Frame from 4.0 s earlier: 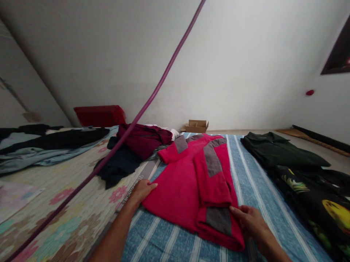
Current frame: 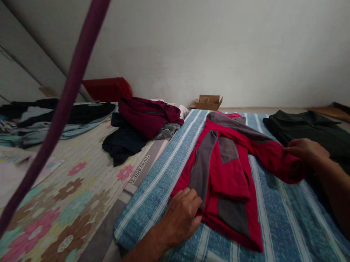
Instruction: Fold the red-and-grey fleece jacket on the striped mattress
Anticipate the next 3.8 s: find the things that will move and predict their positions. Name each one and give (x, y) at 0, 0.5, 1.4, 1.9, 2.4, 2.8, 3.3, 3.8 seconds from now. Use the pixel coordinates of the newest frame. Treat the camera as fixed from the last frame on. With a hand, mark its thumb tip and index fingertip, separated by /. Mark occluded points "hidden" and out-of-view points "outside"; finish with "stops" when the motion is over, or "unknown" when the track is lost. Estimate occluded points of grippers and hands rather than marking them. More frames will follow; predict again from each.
red-and-grey fleece jacket: (223, 162) (223, 163) (221, 158) (220, 156) (220, 146) (219, 144) stops
left hand: (198, 217)/(199, 212) (173, 203)/(182, 192) (169, 196)/(166, 199) (209, 134)/(207, 130) (209, 129)/(208, 124) (205, 116)/(205, 112) unknown
right hand: (283, 149)/(287, 151) (207, 211)/(202, 210) (194, 209)/(198, 208) unknown

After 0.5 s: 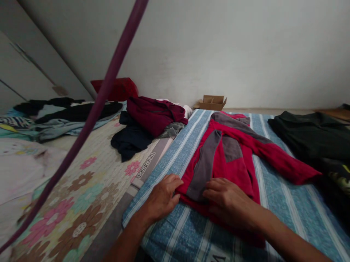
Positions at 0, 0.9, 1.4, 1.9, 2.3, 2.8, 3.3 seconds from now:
red-and-grey fleece jacket: (227, 160) (224, 156) (223, 155) (224, 145) (222, 144) stops
left hand: (177, 196)/(186, 187) (174, 190)/(170, 193) (212, 133)/(211, 129) (213, 128)/(212, 123) (208, 115)/(209, 112) unknown
right hand: (211, 205)/(206, 204) (198, 204)/(202, 203) unknown

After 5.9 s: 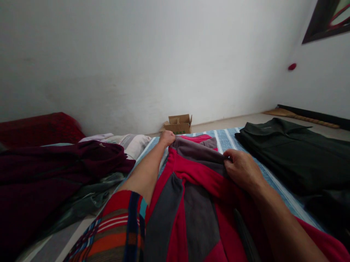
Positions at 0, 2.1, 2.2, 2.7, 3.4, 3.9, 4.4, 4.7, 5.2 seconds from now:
left hand: (175, 140)/(176, 139) (181, 148)/(183, 147) (176, 152)/(179, 146) (178, 162)/(175, 161) (176, 155)/(175, 156) (179, 151)/(179, 147) (187, 152)/(187, 152) (192, 154)/(193, 154) (195, 156)/(196, 154)
right hand: (227, 161)/(222, 160) (179, 155)/(175, 153) (178, 156)/(178, 154) stops

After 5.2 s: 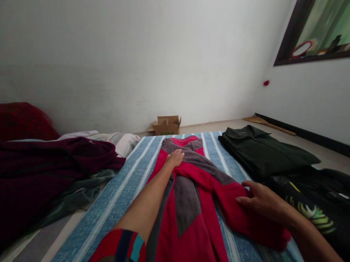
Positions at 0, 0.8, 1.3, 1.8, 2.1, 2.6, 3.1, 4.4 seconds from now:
red-and-grey fleece jacket: (186, 195) (186, 194) (187, 195) (186, 195) (187, 196) (185, 198) (187, 213) (185, 209)
left hand: (183, 155)/(184, 154) (183, 153)/(182, 150) (184, 153)/(183, 151) (186, 154)/(183, 150) (186, 154)/(184, 151) (183, 154)/(182, 153) (180, 173)/(184, 172) (179, 182)/(181, 182)
right hand: (238, 196)/(240, 192) (277, 217)/(283, 202) (300, 216)/(301, 194) (298, 209)/(310, 189) (300, 215)/(304, 195) (277, 213)/(280, 196) (279, 252)/(263, 197) (289, 214)/(293, 195)

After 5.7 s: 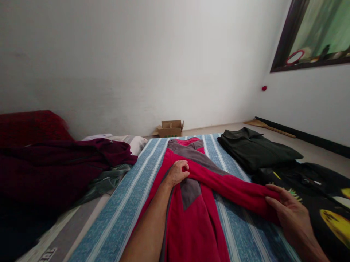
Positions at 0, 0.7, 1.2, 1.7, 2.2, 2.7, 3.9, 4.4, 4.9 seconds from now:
red-and-grey fleece jacket: (189, 192) (188, 189) (189, 190) (189, 189) (188, 187) (187, 185) (183, 190) stops
left hand: (187, 173)/(188, 171) (185, 175)/(191, 173) (185, 176)/(191, 173) (185, 176)/(190, 172) (201, 165)/(199, 162) (209, 169)/(203, 162) (224, 185)/(211, 167) (226, 187)/(211, 166) unknown
right hand: (263, 193)/(265, 185) (228, 165)/(229, 169) (216, 163)/(217, 166) (214, 164)/(220, 169) (207, 159)/(212, 165) (206, 159)/(212, 164) (229, 177)/(237, 180) (238, 178)/(237, 176) (246, 209)/(233, 196)

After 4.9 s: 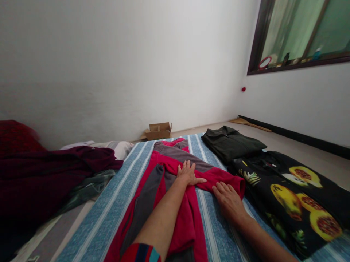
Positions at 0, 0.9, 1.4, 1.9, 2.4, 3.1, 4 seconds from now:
right hand: (222, 196)/(212, 187) (227, 203)/(221, 200) (224, 196)/(221, 199) (225, 190)/(221, 189) (225, 189)/(223, 187) (231, 193)/(230, 194) (235, 190)/(241, 196)

